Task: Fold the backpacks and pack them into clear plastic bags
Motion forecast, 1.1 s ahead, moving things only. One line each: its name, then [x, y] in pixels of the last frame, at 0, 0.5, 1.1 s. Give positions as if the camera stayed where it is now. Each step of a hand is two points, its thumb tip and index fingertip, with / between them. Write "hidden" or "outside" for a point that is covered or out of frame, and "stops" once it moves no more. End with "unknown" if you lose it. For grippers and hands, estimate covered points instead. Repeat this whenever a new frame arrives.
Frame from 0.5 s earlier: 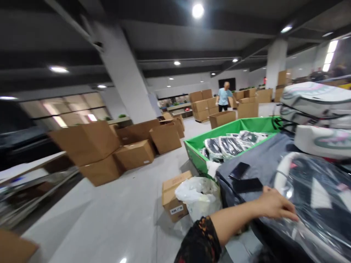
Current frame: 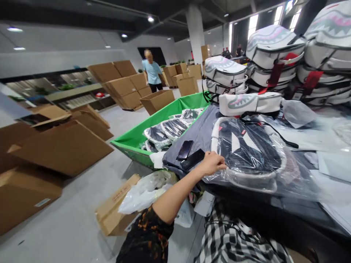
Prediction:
strip of clear tape: hidden outside [313, 184]

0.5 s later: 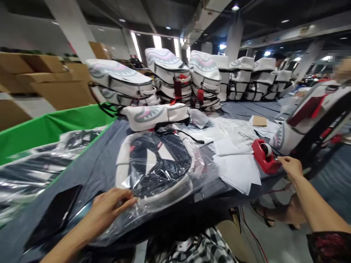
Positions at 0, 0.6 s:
backpack wrapped in clear plastic: [155, 168] [163, 165]
strip of clear tape: [276, 158] [195, 177]
right hand: [278, 152]/[281, 158] [193, 177]/[202, 181]

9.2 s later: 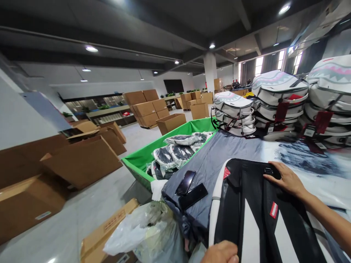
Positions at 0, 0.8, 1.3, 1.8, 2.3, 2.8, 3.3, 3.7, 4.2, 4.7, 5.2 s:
white and black shark-print backpack: [262, 218] [258, 199] [260, 199] [262, 204] [259, 215] [259, 239] [257, 228] [253, 214] [253, 213] [249, 212] [249, 216]
left hand: [231, 246]/[233, 254] [245, 177]/[241, 164] [247, 177]/[233, 158] [246, 177]/[237, 162] [251, 178]/[248, 165] [242, 199]/[241, 184] [250, 179]/[244, 170] [253, 190]/[246, 178] [249, 184]/[243, 174] [256, 212]/[255, 215] [257, 224]/[258, 212]
right hand: [264, 175]/[266, 165] [239, 162]/[234, 163] [234, 160]/[235, 163] [282, 167]/[285, 175] [266, 177]/[270, 167] [264, 193]/[264, 184] [250, 177]/[260, 174] [264, 170]/[261, 165] [261, 172]/[260, 168] [248, 215]/[240, 203] [252, 226]/[246, 223]

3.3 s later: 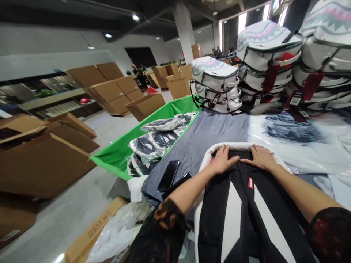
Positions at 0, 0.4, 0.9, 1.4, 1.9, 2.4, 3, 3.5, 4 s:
white and black shark-print backpack: [248, 205] [244, 192] [244, 191] [240, 194] [241, 200] [239, 199] [246, 198] [243, 183] [242, 184]
clear plastic bag: hidden hidden hidden hidden hidden hidden hidden [288, 141] [281, 139]
left hand: [240, 160]/[233, 150] [243, 171]/[235, 158] [238, 164]/[231, 154] [248, 195]/[246, 196] [249, 204]/[249, 191] [243, 199]/[243, 180] [264, 189]/[252, 166] [251, 190]/[250, 169] [252, 189]/[251, 168]
right hand: [239, 155]/[249, 150] [253, 146]/[250, 141] [250, 149]/[248, 145] [239, 195]/[230, 185] [246, 214]/[239, 210] [239, 245]/[235, 240] [258, 154]/[256, 157] [281, 141]/[283, 148] [295, 110]/[294, 118]

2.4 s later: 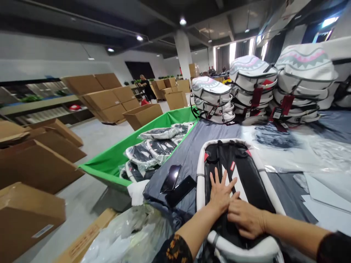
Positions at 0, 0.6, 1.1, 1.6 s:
white and black shark-print backpack: [235, 196] [240, 196] [238, 183] [237, 184]
clear plastic bag: hidden hidden [272, 147] [265, 145]
left hand: [238, 196]/[238, 179] [254, 184]/[244, 167] [245, 188]/[243, 170] [245, 187]/[244, 169]
right hand: [236, 235]/[232, 232] [249, 158]/[247, 161] [267, 147]/[269, 153] [273, 122]/[273, 128]

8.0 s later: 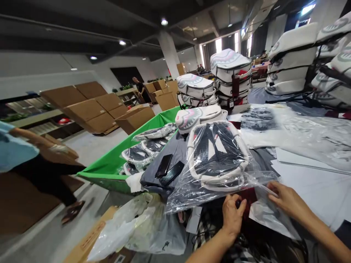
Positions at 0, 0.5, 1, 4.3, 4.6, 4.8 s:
clear plastic bag: [216, 163] [216, 163] [216, 163] [225, 172] [222, 165] [221, 165]
thin white paper sheet: [267, 207] [265, 205] [267, 224] hidden hidden hidden
left hand: [242, 200]/[242, 203] [256, 205]/[262, 206] [262, 216]/[260, 212] [175, 225]/[183, 220] [169, 200]/[178, 205] [180, 188]/[179, 185]
right hand: [269, 194]/[269, 194] [283, 221]/[267, 204] [288, 251]/[271, 222] unknown

